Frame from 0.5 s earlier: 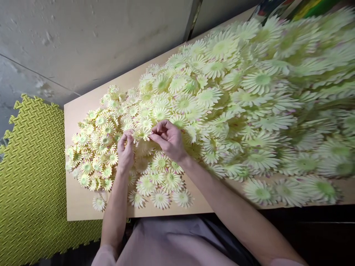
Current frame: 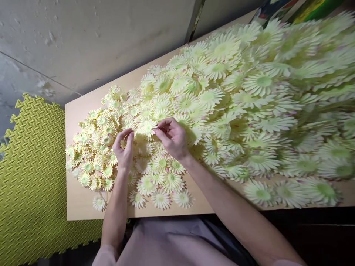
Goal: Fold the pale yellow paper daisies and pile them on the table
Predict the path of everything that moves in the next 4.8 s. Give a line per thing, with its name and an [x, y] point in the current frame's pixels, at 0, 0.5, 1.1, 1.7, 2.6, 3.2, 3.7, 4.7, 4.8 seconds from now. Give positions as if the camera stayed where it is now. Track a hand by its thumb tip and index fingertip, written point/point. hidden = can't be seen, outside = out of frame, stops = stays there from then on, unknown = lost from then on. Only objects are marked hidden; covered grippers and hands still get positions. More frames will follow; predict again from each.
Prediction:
pale yellow paper daisy stack: [148, 129] [146, 134] [145, 133] [145, 137] [158, 132] [146, 135] [144, 136] stops
left hand: [133, 134]/[132, 129] [144, 138]/[145, 136] [141, 136]/[143, 135] [141, 136]/[142, 136] unknown
right hand: [154, 130]/[158, 128] [148, 136]/[150, 132] [147, 139]/[149, 131] [144, 146]/[150, 138] [162, 133]/[168, 128] [149, 140]/[151, 133] stops

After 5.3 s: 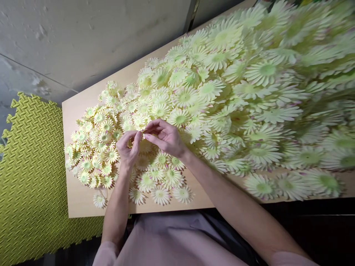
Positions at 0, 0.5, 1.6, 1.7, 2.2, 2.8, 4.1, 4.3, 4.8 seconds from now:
pale yellow paper daisy stack: [141, 134] [142, 135] [154, 137] [152, 135] [147, 135] [146, 135] [142, 133] [144, 132] [153, 139]
right hand: [146, 137]/[147, 130] [148, 137]/[150, 131] [159, 135]/[166, 134] [159, 133]/[164, 132] [148, 137]/[150, 132] [147, 135]/[148, 131] [147, 137]/[149, 129] [149, 136]/[153, 130] [157, 136]/[162, 130]

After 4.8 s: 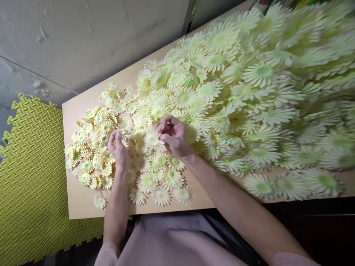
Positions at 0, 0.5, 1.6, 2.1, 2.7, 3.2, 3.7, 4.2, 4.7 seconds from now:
pale yellow paper daisy stack: [154, 140] [145, 130] [146, 135] [146, 135] [142, 132] [142, 132] hidden hidden hidden
pale yellow paper daisy stack: hidden hidden hidden hidden hidden hidden hidden [135, 140] [145, 133]
left hand: [121, 130]/[124, 133] [138, 134]/[137, 130] [144, 136]/[144, 134] [144, 136]/[145, 134] [138, 133]/[140, 135] [141, 135]/[135, 130] [127, 133]/[126, 123] [116, 146]/[132, 121] [142, 137]/[140, 130]
right hand: [157, 137]/[162, 131] [149, 135]/[152, 130] [148, 136]/[150, 131] [148, 136]/[150, 131] [147, 135]/[150, 128] [145, 136]/[149, 129] [151, 127]/[155, 119] [140, 146]/[138, 145] [141, 143]/[144, 142]

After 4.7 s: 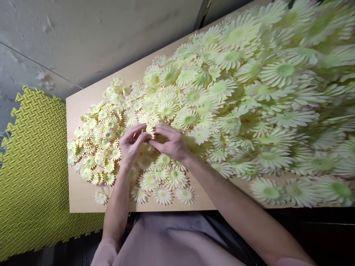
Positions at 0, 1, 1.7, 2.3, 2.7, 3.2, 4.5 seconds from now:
pale yellow paper daisy stack: [150, 130] [149, 130] [150, 131] [149, 134] [148, 134] [133, 133] [135, 131]
left hand: [146, 134]/[145, 126] [149, 136]/[146, 128] [145, 132]/[147, 129] [148, 134]/[146, 132] [145, 132]/[144, 135] [128, 128]/[130, 134] [132, 128]/[134, 136]
right hand: [145, 140]/[149, 139] [153, 134]/[155, 128] [154, 134]/[156, 128] [151, 137]/[153, 129] [151, 137]/[158, 130] [166, 121]/[169, 116] [155, 131]/[154, 133]

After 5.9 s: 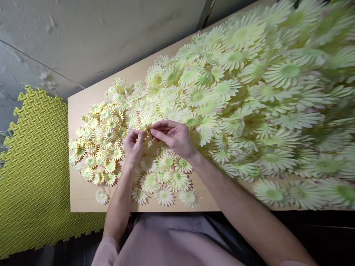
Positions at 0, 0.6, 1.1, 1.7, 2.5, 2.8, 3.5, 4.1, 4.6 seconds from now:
left hand: [145, 130]/[144, 137] [148, 132]/[148, 129] [144, 129]/[145, 131] [150, 135]/[148, 130] [148, 135]/[146, 134] stops

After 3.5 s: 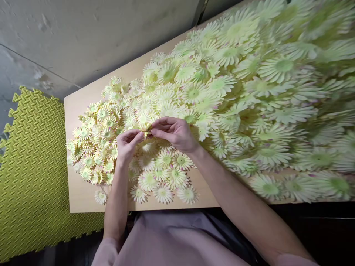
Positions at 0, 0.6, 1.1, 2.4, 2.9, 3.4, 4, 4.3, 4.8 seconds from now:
right hand: [152, 133]/[151, 127] [151, 135]/[151, 127] [151, 135]/[151, 126] [151, 132]/[153, 125] [150, 131]/[152, 127] [157, 123]/[160, 120] [147, 138]/[150, 128] [148, 137]/[150, 127] [155, 125]/[160, 121]

